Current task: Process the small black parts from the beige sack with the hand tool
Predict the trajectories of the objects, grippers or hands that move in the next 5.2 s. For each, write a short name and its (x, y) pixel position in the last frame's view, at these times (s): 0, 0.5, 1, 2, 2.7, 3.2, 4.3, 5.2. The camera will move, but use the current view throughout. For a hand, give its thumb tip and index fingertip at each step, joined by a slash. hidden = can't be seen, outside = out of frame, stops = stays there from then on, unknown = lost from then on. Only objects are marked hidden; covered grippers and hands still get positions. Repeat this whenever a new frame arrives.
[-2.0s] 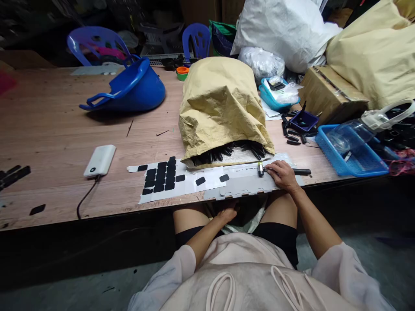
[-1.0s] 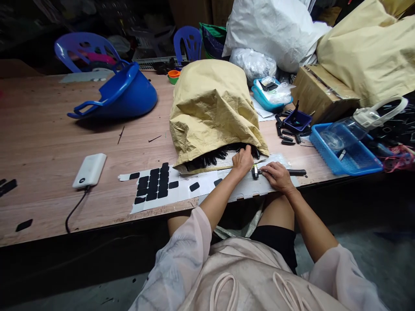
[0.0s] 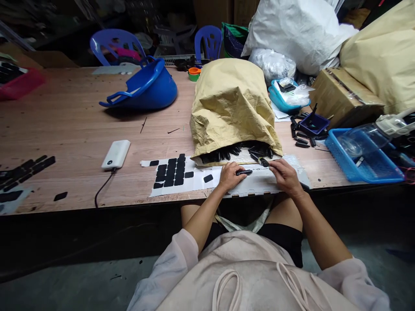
small hammer with black handle: (284, 175) (271, 180) (281, 178) (284, 174) (285, 175) (285, 174) (276, 176) (282, 172)
small black oblong part: (254, 157) (254, 157) (254, 157) (254, 157) (253, 155) (243, 172) (243, 173) (252, 210)
left hand: (245, 175)/(245, 171) (245, 175)/(246, 172) (245, 176)/(245, 172) (254, 216)/(254, 212) (253, 160)/(251, 160) (244, 175)/(243, 171) (245, 176)/(244, 172) (253, 214)/(254, 211)
right hand: (270, 167)/(264, 163) (254, 173)/(249, 170) (267, 172)/(262, 169) (271, 172)/(268, 170) (271, 173)/(268, 171) (273, 173)/(271, 169) (263, 171)/(255, 164) (269, 170)/(265, 167)

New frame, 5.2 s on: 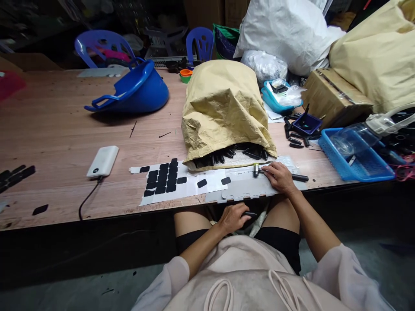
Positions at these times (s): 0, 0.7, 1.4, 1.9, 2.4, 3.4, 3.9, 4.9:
small hammer with black handle: (277, 174) (277, 175) (277, 175) (267, 181) (268, 182) (277, 173) stops
small black oblong part: hidden hidden (238, 176) (238, 177) (238, 177) (256, 218) hidden hidden
left hand: (250, 218)/(251, 215) (254, 157)/(257, 155) (240, 179)/(240, 175) (241, 179)/(242, 175) (240, 178)/(242, 175) (253, 218)/(256, 213) (243, 221)/(247, 214) (249, 152)/(249, 150)
right hand: (264, 172)/(261, 169) (264, 172)/(261, 169) (264, 172)/(261, 169) (254, 177)/(245, 171) (257, 178)/(247, 173) (265, 171)/(261, 168) stops

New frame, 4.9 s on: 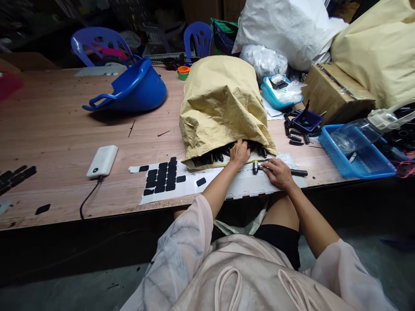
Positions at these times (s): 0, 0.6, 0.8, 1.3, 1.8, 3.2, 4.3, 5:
small hammer with black handle: (277, 170) (277, 170) (277, 170) (268, 176) (268, 176) (275, 170) (275, 170) (271, 174)
left hand: (248, 149)/(248, 147) (235, 175)/(236, 172) (237, 176)/(237, 171) (236, 176)/(237, 172) (237, 176)/(237, 172) (242, 218)/(246, 205) (245, 176)/(245, 174) (241, 177)/(241, 174)
right hand: (263, 168)/(260, 165) (264, 168)/(260, 165) (264, 167)/(261, 165) (255, 169)/(248, 163) (252, 171)/(244, 165) (261, 167)/(258, 165) (261, 167)/(258, 165) (259, 169)/(252, 163)

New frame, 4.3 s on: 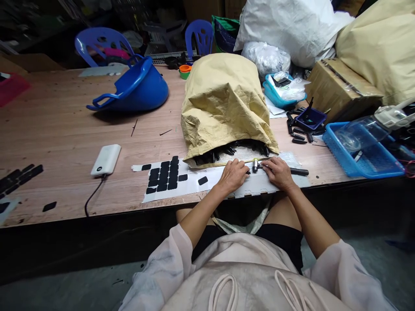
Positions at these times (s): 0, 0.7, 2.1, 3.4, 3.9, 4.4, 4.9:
small black oblong part: (247, 172) (241, 174) (246, 181) hidden hidden hidden hidden
small black oblong part: hidden hidden hidden hidden (233, 151) (237, 171) (239, 174)
left hand: (247, 175)/(247, 174) (243, 177)/(243, 173) (248, 185)/(247, 182) (227, 155)/(235, 152) (231, 155)/(236, 153) (232, 173)/(238, 171) (241, 176)/(240, 172)

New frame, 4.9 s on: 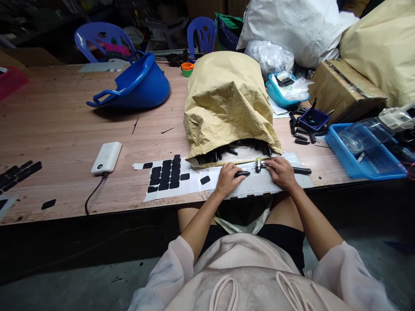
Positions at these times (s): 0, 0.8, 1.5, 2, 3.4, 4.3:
small hammer with black handle: (280, 168) (280, 168) (271, 176) (272, 180) (282, 169) (282, 168)
left hand: (243, 176)/(243, 172) (243, 176)/(242, 171) (243, 175)/(242, 172) (242, 176)/(242, 173) (244, 215)/(244, 202) (236, 155)/(234, 152)
right hand: (267, 166)/(263, 164) (266, 167)/(263, 164) (256, 172)/(248, 164) (257, 175)/(250, 169) (268, 166)/(265, 164) (267, 166)/(265, 164)

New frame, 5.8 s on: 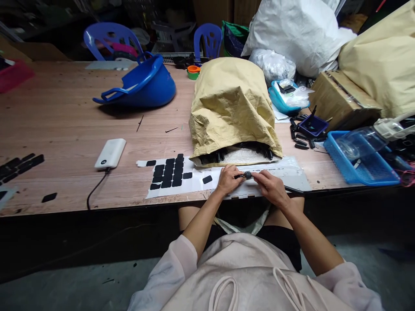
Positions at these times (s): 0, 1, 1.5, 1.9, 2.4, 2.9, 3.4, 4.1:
small hammer with black handle: (271, 183) (281, 171) stops
small black oblong part: (240, 176) (243, 176) (250, 188) hidden hidden hidden hidden hidden
left hand: (244, 177)/(246, 175) (243, 177)/(244, 174) (249, 190)/(250, 187) (245, 209)/(246, 204) (269, 190)/(263, 194) (263, 146)/(262, 150) (246, 174)/(243, 173) (244, 175)/(245, 172)
right hand: (257, 178)/(249, 172) (267, 168)/(263, 165) stops

